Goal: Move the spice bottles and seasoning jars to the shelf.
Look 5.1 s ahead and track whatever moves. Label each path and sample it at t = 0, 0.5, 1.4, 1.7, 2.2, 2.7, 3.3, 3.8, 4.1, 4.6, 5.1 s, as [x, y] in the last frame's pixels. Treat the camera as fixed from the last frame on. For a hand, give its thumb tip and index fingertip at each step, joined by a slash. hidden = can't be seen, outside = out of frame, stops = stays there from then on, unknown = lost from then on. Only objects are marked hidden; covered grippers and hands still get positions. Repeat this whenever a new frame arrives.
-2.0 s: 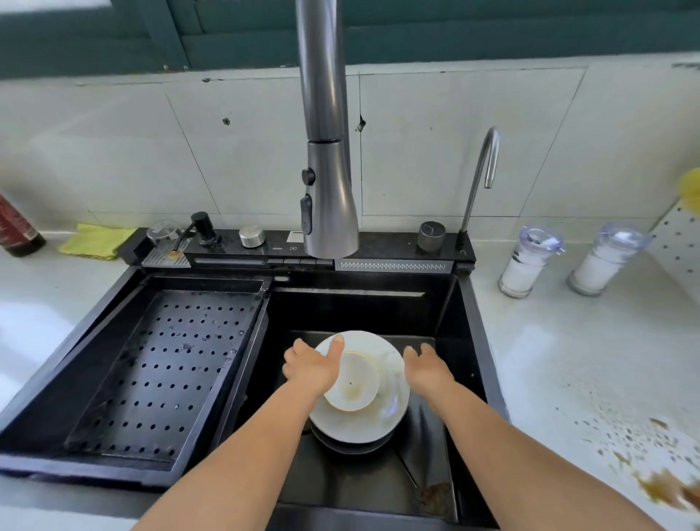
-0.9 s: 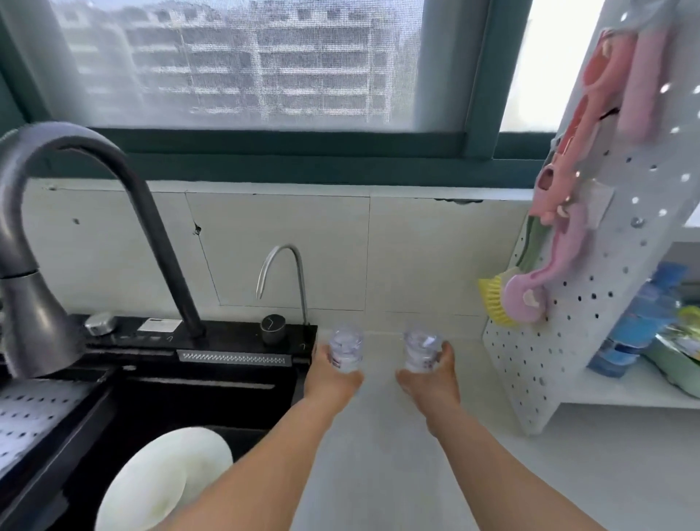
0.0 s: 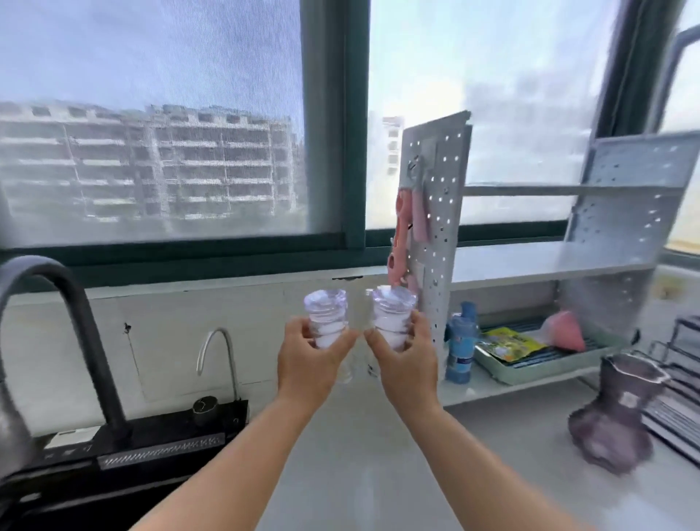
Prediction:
clear seasoning jar with white contents: [328, 326] [524, 265] [488, 233] [474, 230] [477, 227] [478, 234] stops
clear seasoning jar with white contents: [390, 324] [579, 265] [524, 238] [505, 234] [509, 227] stops
left hand: [357, 331]/[325, 329] [581, 262]/[516, 262] [510, 226]/[472, 219] [494, 223]/[460, 217] [497, 230]/[448, 217] [357, 229]/[351, 225] unknown
right hand: [366, 327]/[387, 313] [551, 262]/[569, 246] [516, 233]/[515, 222] [499, 225]/[505, 213] [505, 225]/[530, 216] [415, 202]/[407, 210] unknown

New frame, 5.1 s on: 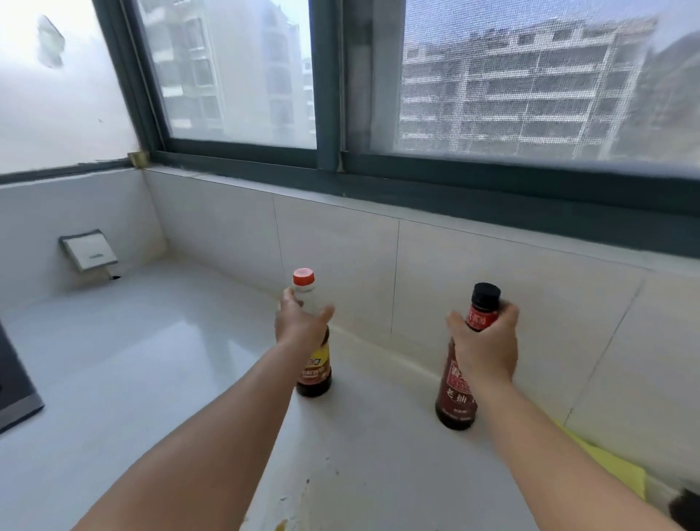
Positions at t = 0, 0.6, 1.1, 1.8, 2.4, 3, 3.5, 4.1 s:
red-capped soy sauce bottle with yellow label: [311, 339] [352, 355] hidden hidden hidden hidden hidden hidden
black-capped soy sauce bottle with dark red label: [467, 359] [503, 369] hidden hidden hidden hidden hidden hidden
left hand: [330, 302]/[301, 290] [372, 280]/[363, 287] unknown
right hand: [450, 311]/[481, 303] [504, 282]/[520, 290] unknown

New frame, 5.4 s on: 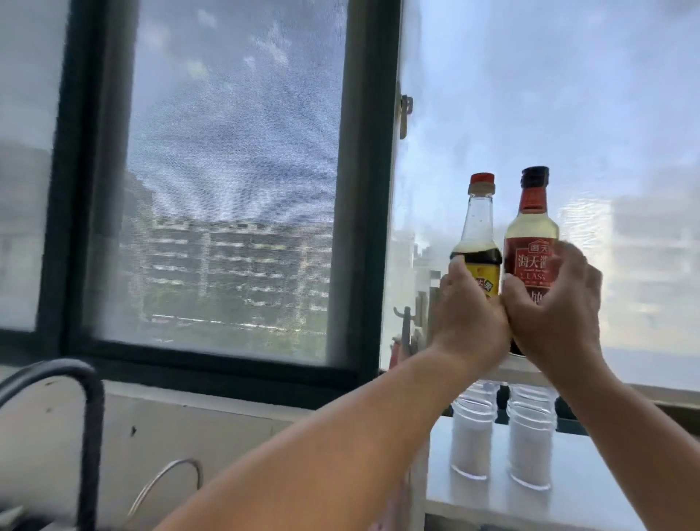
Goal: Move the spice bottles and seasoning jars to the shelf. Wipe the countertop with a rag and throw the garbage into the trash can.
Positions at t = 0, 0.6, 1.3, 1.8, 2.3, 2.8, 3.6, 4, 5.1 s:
left hand: [499, 287]/[469, 254] outside outside outside outside outside outside outside outside
right hand: [509, 279]/[547, 247] outside outside outside outside outside outside outside outside

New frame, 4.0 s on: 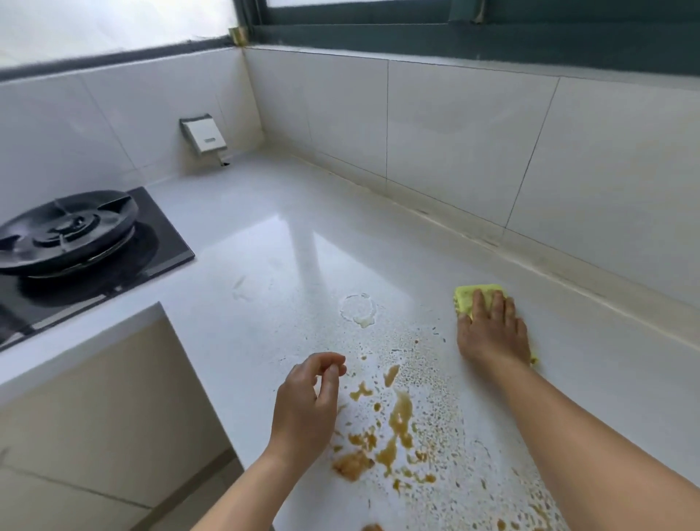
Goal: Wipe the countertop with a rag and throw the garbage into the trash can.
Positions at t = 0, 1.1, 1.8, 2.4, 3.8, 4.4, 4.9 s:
yellow-green rag: [486, 309] [338, 284] [238, 280] [293, 361] [366, 411] [345, 316] [239, 380]
left hand: [334, 365]/[349, 358] [260, 340]/[267, 321] [247, 328]/[232, 291] [253, 328]/[260, 316] [267, 373]/[261, 349] [254, 371]/[247, 339] [198, 385]/[189, 370]
right hand: [464, 312]/[480, 289] [331, 287]/[338, 267] [244, 282]/[229, 266] [320, 359]/[275, 355] [390, 416]/[349, 402] [348, 321]/[345, 296] [256, 377]/[215, 377]

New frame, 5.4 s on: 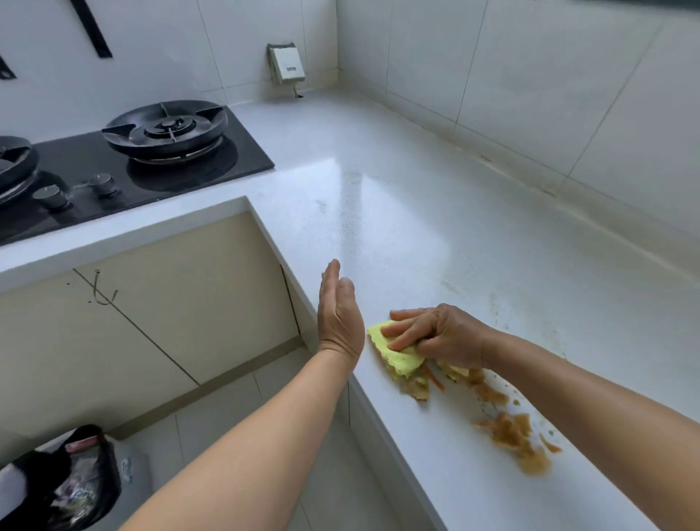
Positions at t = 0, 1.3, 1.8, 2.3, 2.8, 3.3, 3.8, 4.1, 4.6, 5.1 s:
yellow-green rag: [399, 348] [494, 296] [392, 245] [481, 320] [587, 408] [555, 398] [426, 348] [373, 360] [344, 374] [371, 349]
orange-brown food scraps: [481, 409] [505, 434] [505, 434] [505, 434] [505, 434] [469, 415] [407, 391] [363, 387] [341, 407] [359, 380]
left hand: [345, 277]/[336, 258] [395, 281]/[386, 256] [392, 279]/[382, 250] [394, 288]/[392, 269] [382, 367]/[385, 337] [388, 402]/[365, 355] [356, 393]/[340, 359] [338, 376]/[343, 354] [315, 382]/[326, 370] [336, 354]/[356, 343]
right hand: [417, 350]/[386, 348] [508, 299]/[484, 275] [405, 246]/[382, 232] [493, 325]/[463, 316] [610, 423]/[574, 379] [537, 407]/[560, 384] [430, 350]/[425, 329] [377, 361]/[368, 347] [351, 372]/[340, 362] [388, 336]/[378, 331]

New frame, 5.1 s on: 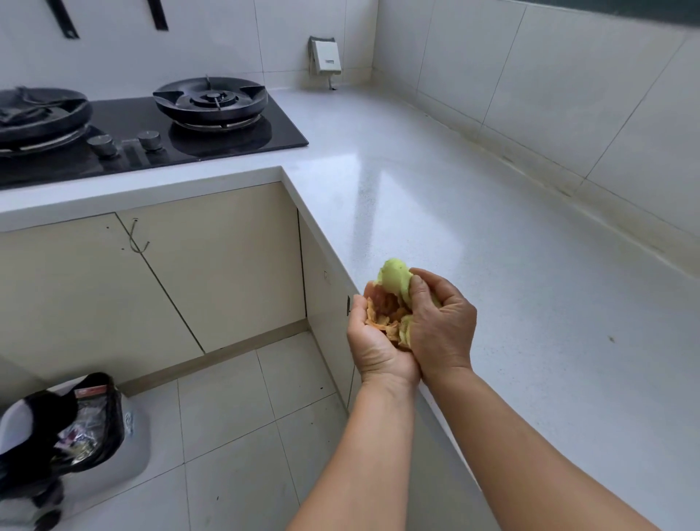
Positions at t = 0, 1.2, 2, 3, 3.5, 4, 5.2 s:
yellow-green rag: [398, 288] [493, 321] [642, 342] [386, 309] [585, 387] [461, 410] [351, 286]
orange-brown food scraps: [384, 316] [407, 310] [349, 319] [361, 362] [391, 415] [414, 445] [342, 329]
left hand: [364, 292]/[385, 281] [396, 290]/[410, 274] [339, 299]/[354, 282] [345, 347]/[354, 332] [377, 393]/[391, 381] [405, 421]/[418, 410] [329, 316]/[338, 305]
right hand: [414, 278]/[406, 272] [491, 305]/[496, 293] [649, 345]/[658, 336] [396, 303]/[377, 284] [610, 398]/[581, 368] [475, 430]/[458, 393] [362, 291]/[349, 272]

